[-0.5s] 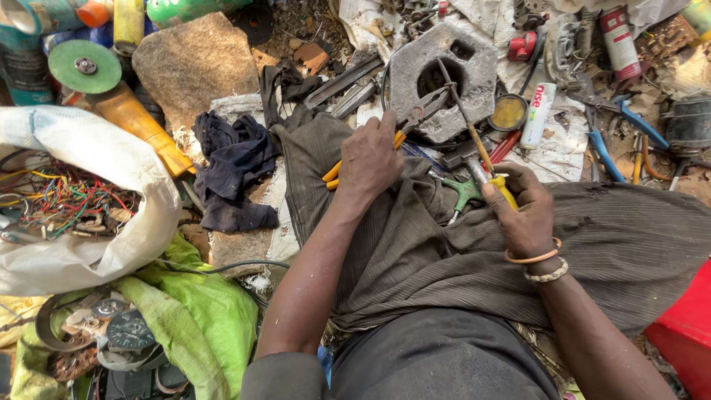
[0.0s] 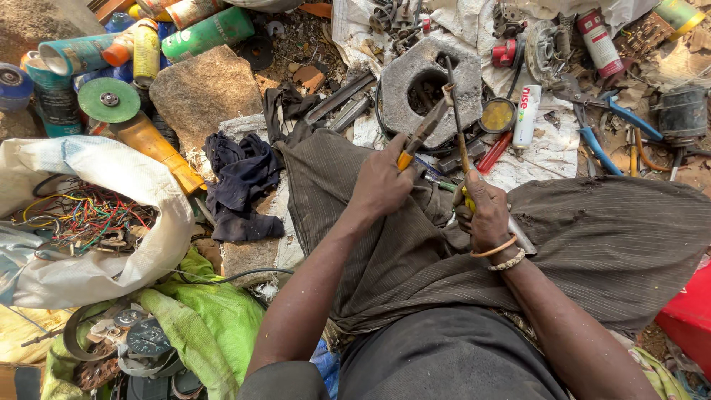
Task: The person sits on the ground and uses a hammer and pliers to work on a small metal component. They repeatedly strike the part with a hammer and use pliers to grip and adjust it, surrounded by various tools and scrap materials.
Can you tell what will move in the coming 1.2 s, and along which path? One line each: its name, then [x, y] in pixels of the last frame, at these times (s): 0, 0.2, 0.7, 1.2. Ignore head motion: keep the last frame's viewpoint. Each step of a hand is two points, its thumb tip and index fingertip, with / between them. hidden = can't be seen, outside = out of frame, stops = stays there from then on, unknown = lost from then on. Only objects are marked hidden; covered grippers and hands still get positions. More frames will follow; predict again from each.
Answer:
yellow-handled pliers: [416, 141] [415, 146] [455, 170] [454, 181]
long yellow-handled screwdriver: [462, 144] [476, 143] [493, 168] [469, 182]
left hand: [410, 165]/[404, 154] [414, 174]/[409, 165] [462, 183]/[441, 165] [453, 106]/[450, 106]
right hand: [476, 171]/[459, 200] [489, 172]/[469, 200] [498, 200]/[478, 223] [489, 214]/[472, 231]

